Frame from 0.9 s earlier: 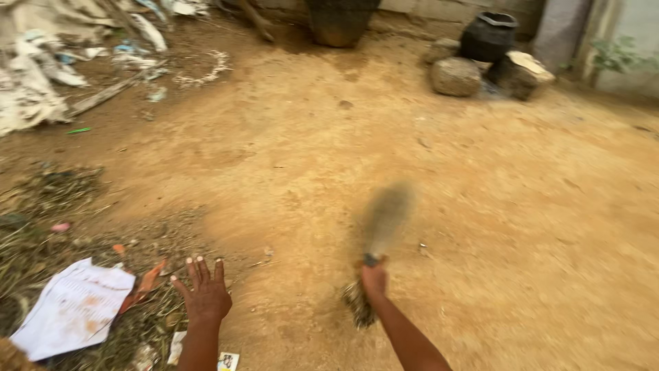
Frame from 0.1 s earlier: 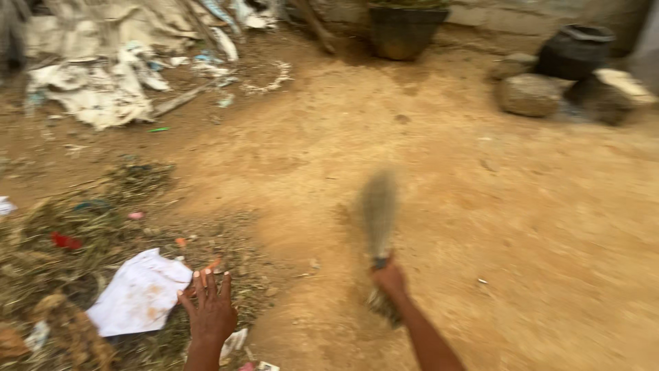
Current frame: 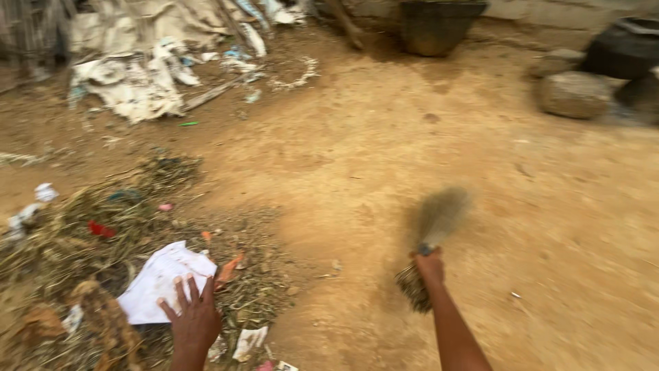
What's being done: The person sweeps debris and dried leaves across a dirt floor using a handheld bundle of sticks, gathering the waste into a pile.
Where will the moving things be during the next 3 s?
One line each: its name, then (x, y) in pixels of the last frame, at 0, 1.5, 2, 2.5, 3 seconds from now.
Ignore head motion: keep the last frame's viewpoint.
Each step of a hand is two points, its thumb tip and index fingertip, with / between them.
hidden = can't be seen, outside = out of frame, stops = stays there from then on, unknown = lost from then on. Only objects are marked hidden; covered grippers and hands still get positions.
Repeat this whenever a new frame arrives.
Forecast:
stick bundle broom: (431, 239) (335, 255) (353, 280) (198, 295) (282, 289)
white paper sheet: (167, 281) (167, 281) (167, 281) (117, 289) (142, 288)
pile of dried leaves and debris: (124, 258) (124, 258) (124, 258) (135, 260) (151, 255)
left hand: (218, 312)/(207, 279) (206, 343)/(214, 292) (168, 348)/(179, 301) outside/(106, 333) (129, 362)/(118, 317)
right hand: (409, 251)/(433, 247) (325, 280)/(339, 265) (346, 308)/(359, 295) (205, 329)/(218, 308) (266, 323)/(280, 302)

